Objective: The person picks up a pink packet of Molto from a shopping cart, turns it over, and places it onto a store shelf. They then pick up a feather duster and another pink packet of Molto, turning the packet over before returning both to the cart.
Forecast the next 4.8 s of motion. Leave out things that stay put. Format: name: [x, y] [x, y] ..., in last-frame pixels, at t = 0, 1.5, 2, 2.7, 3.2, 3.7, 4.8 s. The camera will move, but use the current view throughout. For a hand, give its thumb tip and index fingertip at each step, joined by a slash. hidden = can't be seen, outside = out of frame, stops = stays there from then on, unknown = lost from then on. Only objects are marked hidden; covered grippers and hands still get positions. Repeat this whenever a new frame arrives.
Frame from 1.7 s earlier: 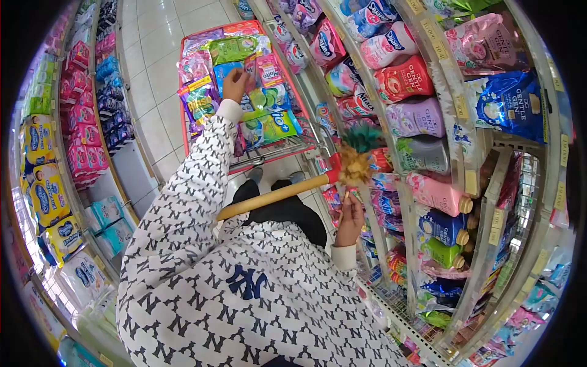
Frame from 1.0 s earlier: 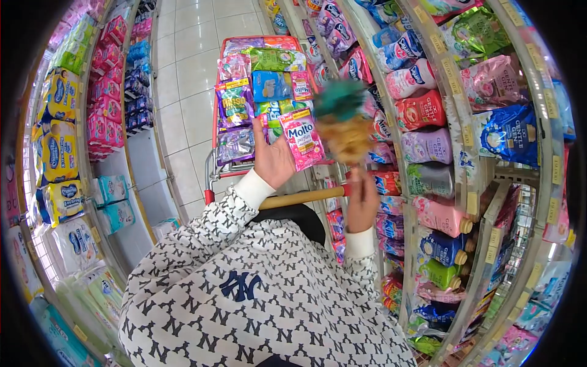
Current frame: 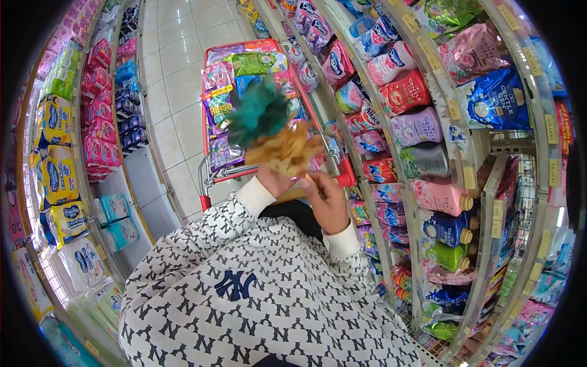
green and brown feather duster: [278, 142] [279, 138] [341, 132] [302, 130] [290, 123] stops
pink Molto packet: hidden hidden [288, 149] [278, 144] [365, 172] [492, 173] [513, 206]
left hand: [278, 137]/[306, 130] [284, 143]/[306, 133] [279, 136]/[305, 126] [263, 129]/[287, 120] [358, 151]/[363, 156] [489, 167]/[494, 153] [513, 202]/[522, 186]
right hand: [304, 182]/[303, 177] [313, 186]/[307, 185] [361, 175]/[360, 174] [345, 169]/[348, 156] [368, 189]/[362, 187] [380, 217]/[371, 212] [381, 236]/[374, 230]

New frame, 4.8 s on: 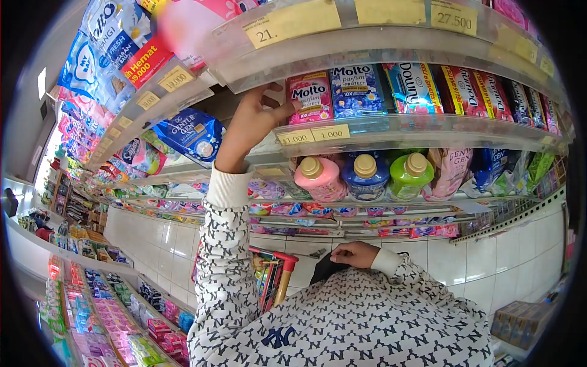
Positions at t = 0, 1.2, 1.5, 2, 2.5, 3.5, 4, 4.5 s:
green and brown feather duster: [264, 255] [264, 255] [264, 255] [264, 255] [264, 255] [264, 255] [254, 230] [269, 222]
pink Molto packet: [240, 240] [240, 240] [240, 240] [240, 240] [240, 240] [240, 240] [240, 240] [230, 258]
left hand: [296, 107]/[285, 82] [291, 103]/[286, 94] [293, 112]/[285, 120] [293, 114]/[287, 119] [282, 110]/[278, 120] [226, 280]/[231, 268] [241, 252]/[241, 257] [226, 264]/[226, 266]
right hand: [333, 260]/[334, 258] [342, 262]/[343, 261] [343, 262]/[342, 259] [341, 262]/[342, 261] [338, 261]/[338, 262] [260, 259]/[253, 248] [262, 252]/[268, 250] [274, 253]/[279, 254]

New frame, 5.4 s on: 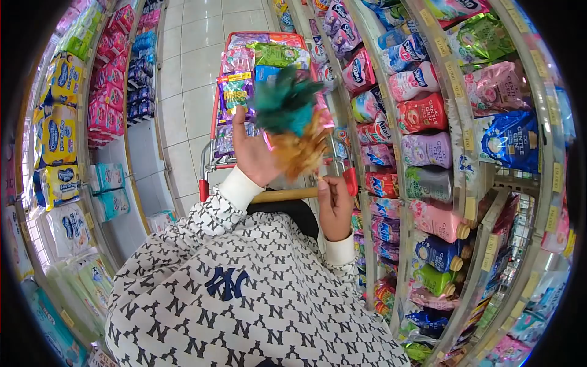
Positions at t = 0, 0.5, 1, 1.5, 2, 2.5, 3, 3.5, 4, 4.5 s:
green and brown feather duster: [296, 139] [294, 144] [352, 110] [265, 150] [277, 170] [311, 126] [304, 128] stops
pink Molto packet: [298, 130] [309, 142] [318, 152] [313, 141] [308, 138] [294, 149] [327, 160] [395, 206] [448, 233] [512, 204]
left hand: [242, 108]/[296, 103] [228, 114]/[284, 107] [262, 119]/[314, 123] [300, 154]/[329, 143] [283, 133]/[309, 126] [280, 135]/[305, 124] [297, 127]/[328, 130] [393, 184]/[398, 178] [447, 223]/[446, 217] [522, 191]/[522, 187]
right hand: [320, 184]/[321, 183] [327, 190]/[330, 186] [351, 167]/[345, 165] [310, 197]/[309, 188] [327, 201]/[326, 196] [367, 173]/[366, 166] [304, 251]/[296, 255] [393, 242]/[384, 236] [432, 250]/[424, 251] [400, 249]/[384, 242]

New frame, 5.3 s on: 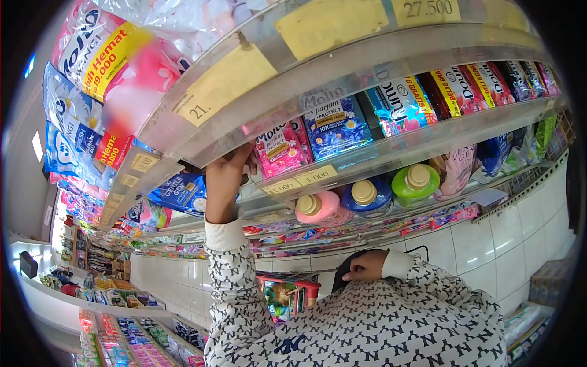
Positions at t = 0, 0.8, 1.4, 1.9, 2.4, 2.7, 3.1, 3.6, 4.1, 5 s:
green and brown feather duster: [283, 295] [283, 295] [283, 295] [283, 295] [283, 295] [283, 295] [283, 295] [283, 295] [276, 291] [241, 298]
pink Molto packet: [250, 285] [250, 285] [250, 285] [250, 285] [250, 285] [250, 285] [250, 285] [242, 322] [250, 333] [255, 330]
left hand: [252, 142]/[252, 139] [259, 154]/[257, 145] [262, 159]/[249, 141] [217, 214]/[235, 225] [283, 314]/[277, 303] [259, 295]/[258, 291] [261, 280]/[264, 282] [243, 321]/[245, 319] [250, 340]/[252, 328] [246, 332]/[249, 316]
right hand: [344, 281]/[357, 274] [346, 284]/[357, 276] [344, 288]/[355, 278] [378, 245]/[384, 251] [401, 263]/[409, 269] [391, 273]/[400, 276] [400, 289]/[404, 292] [297, 284]/[298, 281] [285, 287]/[286, 284] [264, 312]/[265, 311]

